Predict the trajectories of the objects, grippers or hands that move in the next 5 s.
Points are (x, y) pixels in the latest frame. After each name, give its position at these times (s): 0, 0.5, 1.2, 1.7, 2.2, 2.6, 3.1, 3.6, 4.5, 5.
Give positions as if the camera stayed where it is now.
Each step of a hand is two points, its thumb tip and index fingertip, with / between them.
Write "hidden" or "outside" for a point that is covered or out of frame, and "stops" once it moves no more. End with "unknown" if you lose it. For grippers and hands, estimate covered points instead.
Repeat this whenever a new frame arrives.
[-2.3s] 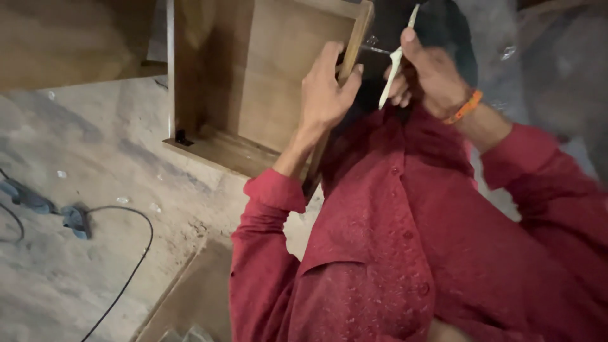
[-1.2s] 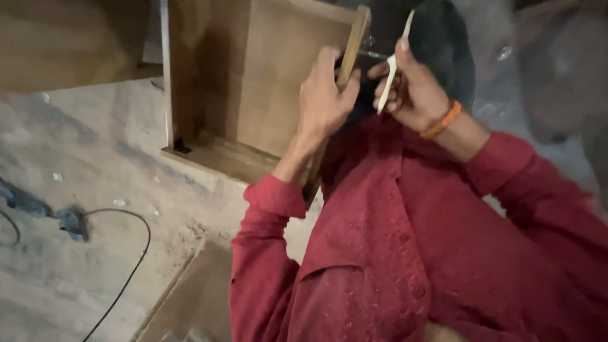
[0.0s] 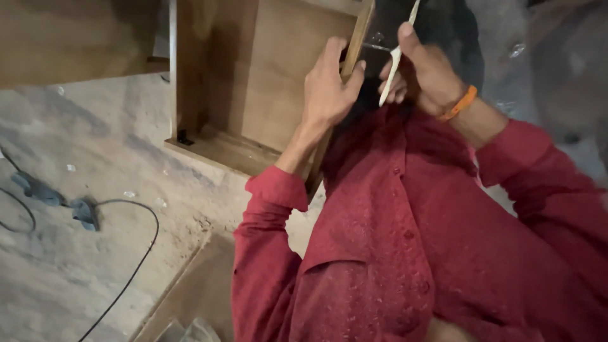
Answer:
white T-handle wrench: (396, 53) (394, 51) (392, 49) (398, 47) (398, 49) (392, 50) (395, 46) (393, 50) (395, 38) (395, 41)
right hand: (393, 56)/(404, 45) (395, 70)/(408, 37) (388, 61)/(399, 41) (393, 59)/(407, 38) (400, 52)/(410, 42) (405, 41)/(409, 43) (411, 31)/(400, 54) (402, 43)/(391, 65) (401, 41)/(403, 43) (400, 41)/(402, 37)

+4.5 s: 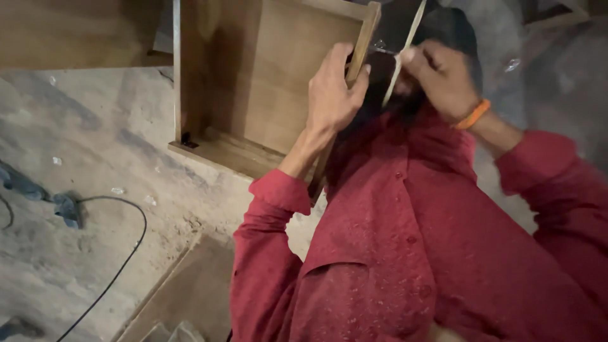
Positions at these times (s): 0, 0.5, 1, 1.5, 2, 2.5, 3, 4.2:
right hand: (406, 59)/(408, 61) (405, 58)/(407, 55) (399, 74)/(406, 60) (395, 67)/(403, 48) (401, 69)/(407, 47) (396, 68)/(409, 42) (395, 63)/(407, 30) (389, 72)/(398, 44)

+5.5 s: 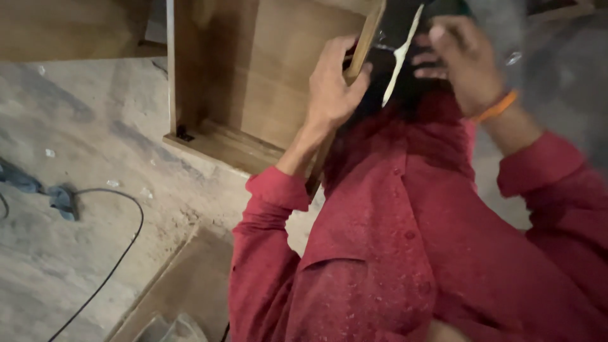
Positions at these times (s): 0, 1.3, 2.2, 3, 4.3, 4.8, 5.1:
right hand: (428, 42)/(426, 27) outside (377, 104)/(372, 98) (381, 110)/(372, 105) (434, 27)/(401, 26) (392, 81)/(394, 83) (424, 48)/(410, 30)

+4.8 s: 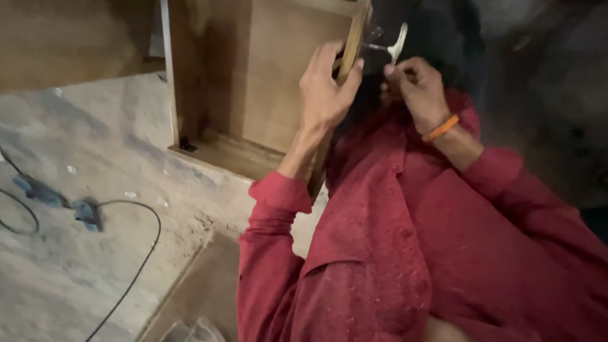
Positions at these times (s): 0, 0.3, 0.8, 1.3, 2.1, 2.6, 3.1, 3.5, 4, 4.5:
white T-handle wrench: (395, 50) (398, 53) (401, 48) (395, 44) (404, 45) (401, 45) (406, 46) (407, 41) (403, 49) (405, 44)
left hand: (359, 60)/(348, 41) (362, 61)/(350, 42) (361, 60)/(350, 37) (359, 62)/(346, 41) (366, 55)/(343, 24) (363, 56)/(347, 39) (367, 54)/(352, 36) (366, 55)/(350, 40) stops
right hand: (390, 69)/(392, 71) (420, 33)/(403, 15) (384, 74)/(397, 70) (386, 76)/(395, 69) (401, 86)/(398, 78) (422, 30)/(401, 32) (378, 114)/(380, 107) (395, 100)/(386, 99) (434, 17)/(407, 22) (391, 98)/(384, 95)

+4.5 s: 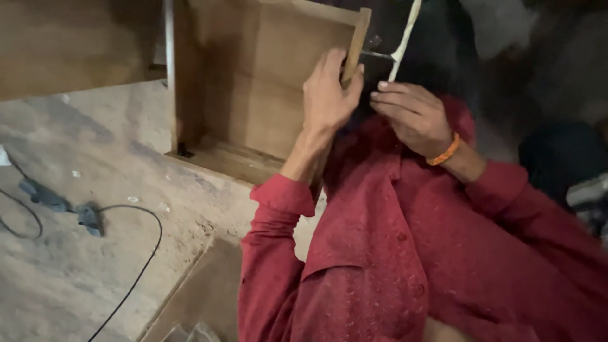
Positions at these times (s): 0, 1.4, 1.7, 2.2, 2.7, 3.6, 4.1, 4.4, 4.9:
wooden drawer: (261, 90) (271, 93) (269, 84) (272, 94) (264, 93) (248, 88) (248, 99) (247, 97) (245, 106)
white T-handle wrench: (397, 56) (407, 78) (405, 85) (412, 87) (412, 96) (448, 78) (455, 74) (452, 76) (383, 100)
left hand: (358, 65)/(344, 51) (367, 82)/(355, 67) (368, 86)/(356, 69) (366, 87)/(351, 68) (365, 103)/(362, 66) (321, 64)/(306, 45) (305, 130)/(283, 102) (309, 119)/(290, 86) (326, 133)/(302, 111)
right hand: (384, 106)/(377, 102) (408, 80)/(409, 61) (407, 82)/(412, 55) (399, 84)/(401, 76) (397, 116)/(395, 109) (422, 89)/(431, 74) (434, 80)/(443, 57) (433, 75)/(437, 51) (361, 105)/(363, 95)

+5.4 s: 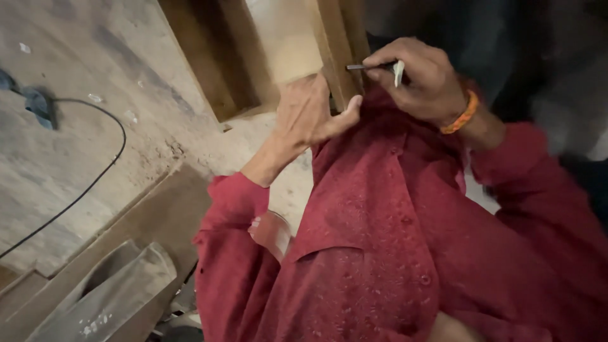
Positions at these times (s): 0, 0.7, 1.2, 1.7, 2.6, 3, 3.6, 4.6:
wooden drawer: (266, 33) (255, 33) (256, 35) (262, 39) (246, 2) (252, 4) outside outside
white T-handle wrench: (396, 70) (400, 80) (401, 77) (397, 90) (409, 73) (407, 75) (410, 88) (397, 86)
left hand: (357, 101)/(340, 71) (363, 113)/(333, 88) (361, 117)/(336, 84) (362, 117)/(335, 88) (371, 113)/(341, 95) (370, 118)/(344, 99) (372, 112)/(346, 92) (365, 114)/(343, 92)
right hand: (372, 69)/(373, 56) (378, 89)/(379, 70) (399, 63)/(392, 64) (410, 94)/(388, 73) (378, 86)/(385, 87) (401, 88)/(416, 34) (408, 101)/(386, 77) (410, 78)/(379, 74)

